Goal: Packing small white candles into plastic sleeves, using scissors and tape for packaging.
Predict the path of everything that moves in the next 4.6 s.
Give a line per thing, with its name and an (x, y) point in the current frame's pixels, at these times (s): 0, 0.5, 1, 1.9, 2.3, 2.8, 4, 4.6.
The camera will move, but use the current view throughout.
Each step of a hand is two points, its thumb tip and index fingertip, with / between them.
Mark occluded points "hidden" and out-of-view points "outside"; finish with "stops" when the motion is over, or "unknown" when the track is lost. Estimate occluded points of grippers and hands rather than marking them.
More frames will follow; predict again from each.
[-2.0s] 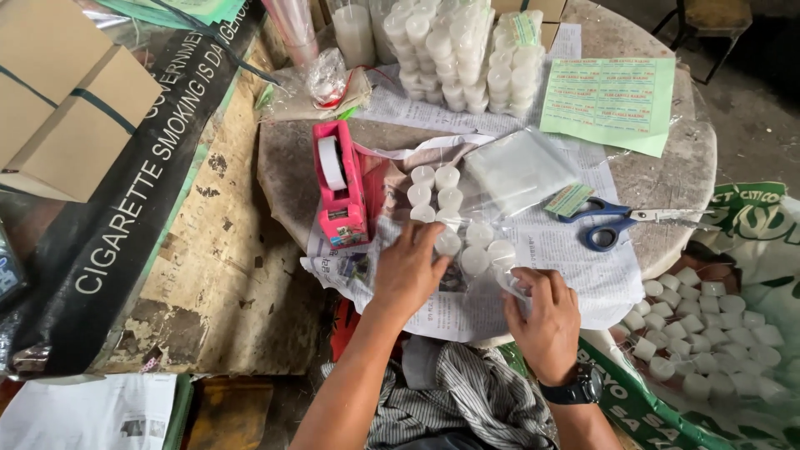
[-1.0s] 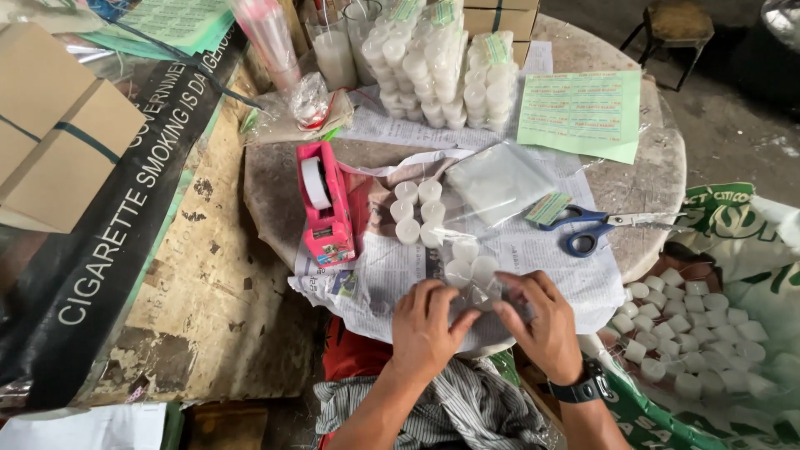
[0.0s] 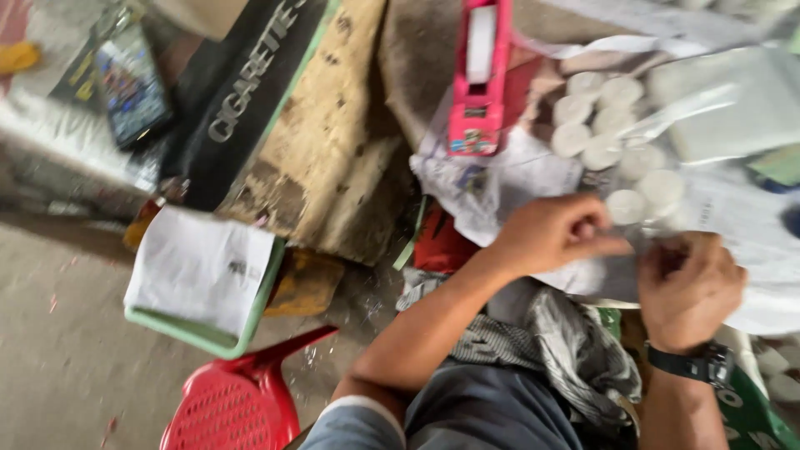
clear plastic sleeve with candles: (650, 188) (644, 174) (707, 193) (657, 174) (645, 169) (641, 169) (651, 184) (640, 183)
small white candle: (570, 139) (574, 137) (602, 135) (592, 127) (584, 126) (573, 121) (619, 223) (614, 216)
left hand: (617, 239)/(596, 222) (575, 154)/(586, 122) (597, 156)/(607, 122) (590, 149)/(593, 113) (581, 147)/(582, 117) (571, 138)/(569, 101) (605, 239)/(584, 208) (583, 246)/(570, 213)
right hand: (660, 248)/(674, 247) (651, 230)/(664, 236) (701, 236)/(708, 242) (668, 231)/(674, 238) (657, 227)/(671, 235) (641, 233)/(660, 230) (620, 249)/(663, 222) (623, 235)/(637, 240)

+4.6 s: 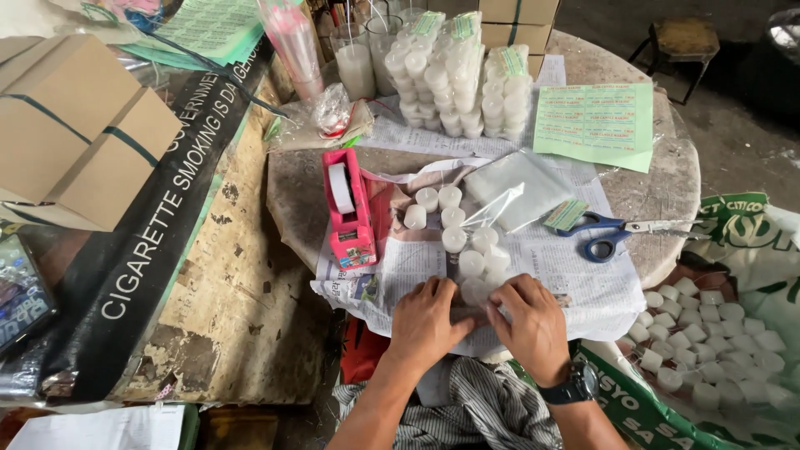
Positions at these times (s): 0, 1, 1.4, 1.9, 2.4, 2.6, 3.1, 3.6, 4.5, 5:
small white candle: (471, 264) (474, 278) (482, 278) (489, 270) (489, 270) (489, 270) (489, 270) (486, 276) (486, 273) (485, 262)
small white candle: (476, 290) (500, 290) (509, 282) (512, 275) stops
small white candle: (454, 239) (454, 239) (454, 239) (454, 239) (455, 274) (504, 334) (496, 314) (506, 299) hidden hidden
left hand: (470, 319)/(450, 296) (468, 302)/(463, 299) (474, 297)/(463, 288) (439, 255)/(438, 238) (468, 286)/(452, 265) (514, 346)/(496, 328) (492, 312)/(489, 308) (474, 301)/(461, 299) (493, 305)/(492, 298) (495, 315)/(489, 303)
right hand: (490, 302)/(499, 302) (491, 326)/(497, 321) (498, 317)/(518, 299) (513, 302)/(518, 296) (512, 309)/(508, 293) (514, 301)/(509, 292) (512, 311)/(510, 301) (505, 313)/(533, 303) (504, 302)/(520, 314) (505, 312)/(513, 303)

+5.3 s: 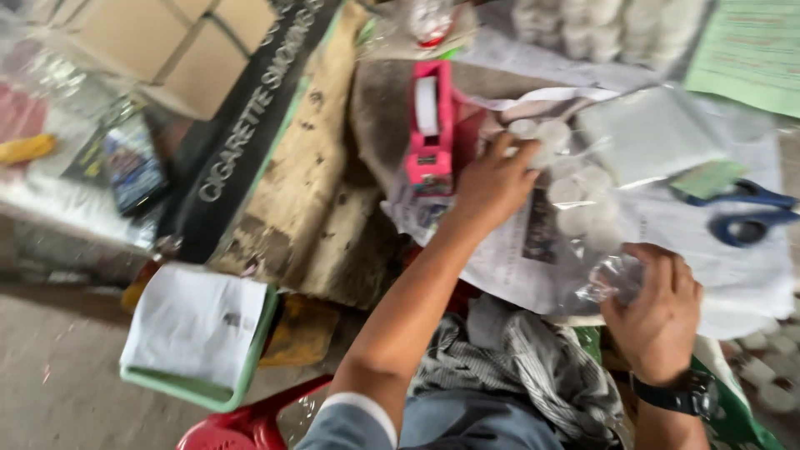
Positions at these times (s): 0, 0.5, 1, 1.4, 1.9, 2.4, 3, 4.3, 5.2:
clear plastic sleeve with candles: (588, 219) (576, 213) (576, 225) (572, 215) (568, 218) (570, 213) (576, 212) (580, 214) (571, 222)
small white candle: (602, 238) (602, 238) (602, 238) (602, 238) (602, 238) (584, 237) stops
small white candle: (538, 155) (533, 157) (526, 189) (556, 330) (544, 268) (539, 255) (558, 246) stops
small white candle: (503, 153) (503, 153) (503, 153) (503, 153) (503, 153) (503, 153) (503, 153) (580, 280) (571, 268)
left hand: (533, 176)/(538, 150) (540, 170)/(537, 145) (538, 197)/(534, 168) (560, 332)/(564, 327) (541, 267)/(533, 247) (536, 259)/(528, 250) (529, 229)/(528, 217) (586, 299)/(588, 285) (540, 278)/(537, 264)
right hand: (608, 289)/(628, 255) (580, 279)/(603, 259) (580, 290)/(603, 265) (588, 283)/(581, 259) (567, 285)/(576, 262) (555, 276)/(579, 249) (572, 273)/(588, 248) (607, 285)/(596, 271) (542, 302)/(603, 265)

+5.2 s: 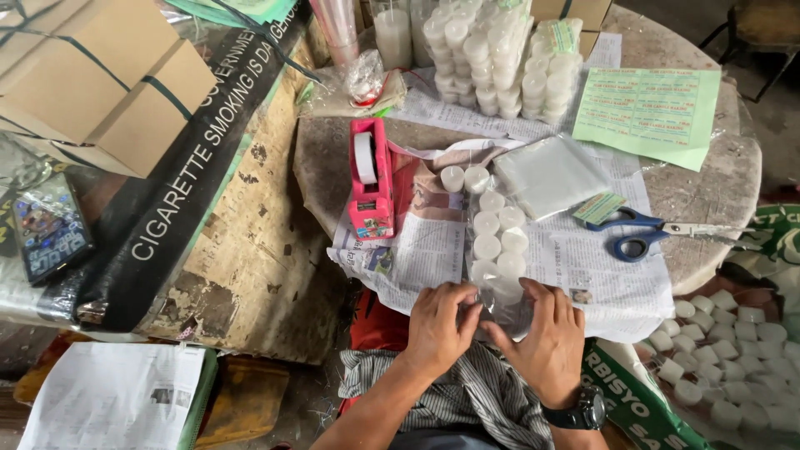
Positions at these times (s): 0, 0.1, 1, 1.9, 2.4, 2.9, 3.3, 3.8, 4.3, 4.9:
small white candle: (511, 265) (511, 265) (507, 263) (506, 250) stops
small white candle: (505, 291) (502, 293) (506, 288) (513, 273) stops
small white candle: (452, 177) (452, 177) (452, 177) (452, 177) (451, 169) (510, 327) (493, 286) (491, 283) (487, 284) (484, 278)
small white candle: (476, 179) (476, 179) (476, 179) (476, 179) (476, 179) (476, 179) (476, 179) (476, 179) (482, 180) (506, 346)
left hand: (478, 303)/(474, 290) (477, 305)/(465, 284) (483, 297)/(460, 281) (482, 312)/(470, 282) (454, 189)/(465, 161) (520, 342)/(522, 325) (493, 311)/(505, 296) (478, 266)/(473, 258) (469, 189)/(495, 175) (515, 361)/(505, 314)
right hand: (484, 325)/(530, 286) (485, 322)/(529, 285) (509, 305)/(523, 304) (513, 306)/(522, 304) (509, 312)/(526, 298) (515, 304)/(508, 280) (515, 287)/(510, 292) (496, 310)/(514, 285) (490, 307)/(506, 291) (521, 311)/(524, 286)

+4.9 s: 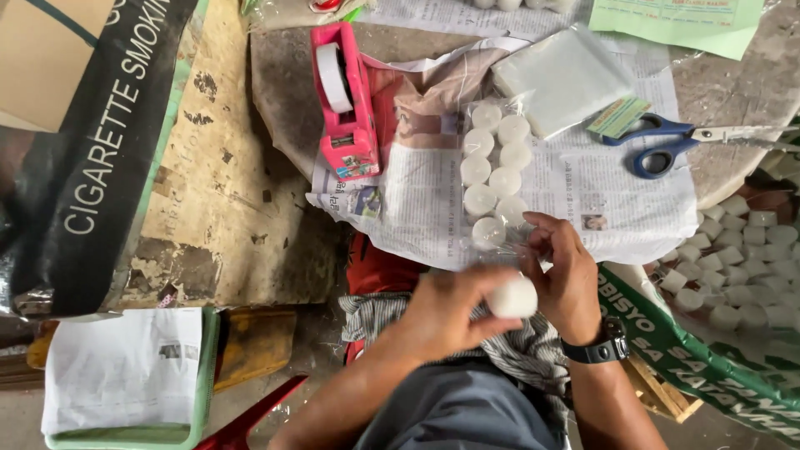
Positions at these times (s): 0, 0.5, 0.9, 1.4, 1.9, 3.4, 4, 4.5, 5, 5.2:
clear plastic sleeve with candles: (495, 181) (495, 174) (496, 178) (496, 179) (483, 180) (479, 169) (479, 173) (482, 167) (482, 161) (482, 159)
small white candle: (475, 170) (475, 170) (475, 170) (476, 168) (459, 181) (464, 163) (463, 167) (468, 164) (464, 156) (463, 152)
small white candle: (515, 155) (515, 155) (515, 155) (517, 155) (498, 147) (493, 152) (491, 156) (495, 152) (492, 123) (489, 122)
small white candle: (505, 181) (505, 181) (505, 181) (505, 181) (489, 172) (492, 180) (493, 183) (499, 179) (495, 150) (494, 149)
small white candle: (479, 200) (479, 200) (479, 200) (476, 198) (469, 211) (463, 193) (463, 196) (468, 192) (471, 184) (474, 179)
small white candle: (510, 210) (510, 210) (510, 210) (510, 209) (503, 198) (491, 212) (494, 212) (501, 208) (501, 176) (505, 174)
small white candle: (489, 233) (489, 233) (489, 233) (479, 227) (481, 239) (472, 236) (469, 234) (471, 222) (472, 211) (472, 206)
small white candle: (511, 296) (518, 250) (508, 241) (510, 239) (511, 225) hidden hidden hidden (502, 204) (503, 200)
left hand: (522, 311)/(510, 260) (504, 262)/(522, 239) (502, 259)/(509, 245) (469, 247)/(460, 248) (484, 261)/(469, 269) (449, 233)/(420, 174) (476, 257)/(449, 237) (471, 243)/(447, 238) (472, 233)/(452, 237) (470, 229)/(453, 235)
right hand: (526, 248)/(529, 220) (542, 262)/(547, 244) (525, 274)/(521, 274) (508, 261)/(528, 266) (512, 250)/(520, 269) (575, 213)/(573, 166) (503, 253)/(520, 244) (502, 246)/(523, 230) (495, 231)/(517, 238) (501, 228)/(517, 241)

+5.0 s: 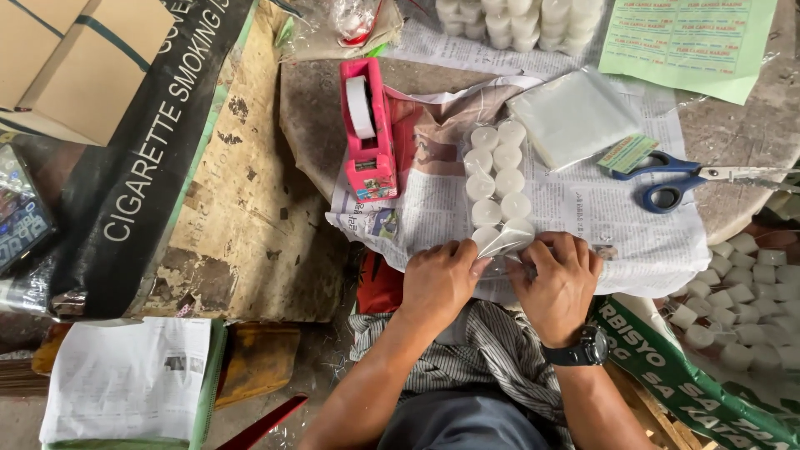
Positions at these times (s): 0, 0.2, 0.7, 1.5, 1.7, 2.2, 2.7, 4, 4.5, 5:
small white candle: (486, 214) (489, 209) (492, 197) (484, 204) (483, 206) (478, 199) stops
small white candle: (515, 207) (519, 205) (522, 196) (511, 227) (510, 228) (506, 223) (506, 223) (506, 223) (506, 223) hidden
small white candle: (486, 240) (485, 235) (485, 223) (482, 231) (478, 233) (475, 226) stops
small green paper label: (628, 153) (628, 153) (628, 153) (628, 153) (628, 153) (628, 153) (628, 153) (478, 309) (489, 277) (495, 252)
left hand: (486, 261)/(467, 264) (485, 257)/(468, 262) (494, 251)/(481, 260) (473, 151)/(468, 120) (458, 140)/(460, 113) (416, 183)/(429, 145) (415, 258)/(428, 252) (463, 324)/(458, 323) (482, 300)/(477, 300) (478, 270)/(476, 267)
right hand: (508, 260)/(530, 268) (513, 257)/(530, 270) (515, 257)/(516, 261) (541, 153)/(532, 126) (561, 142)/(540, 121) (634, 160)/(618, 127) (670, 175)/(667, 147) (504, 257)/(502, 248) (512, 264)/(504, 256) (505, 270)/(499, 261)

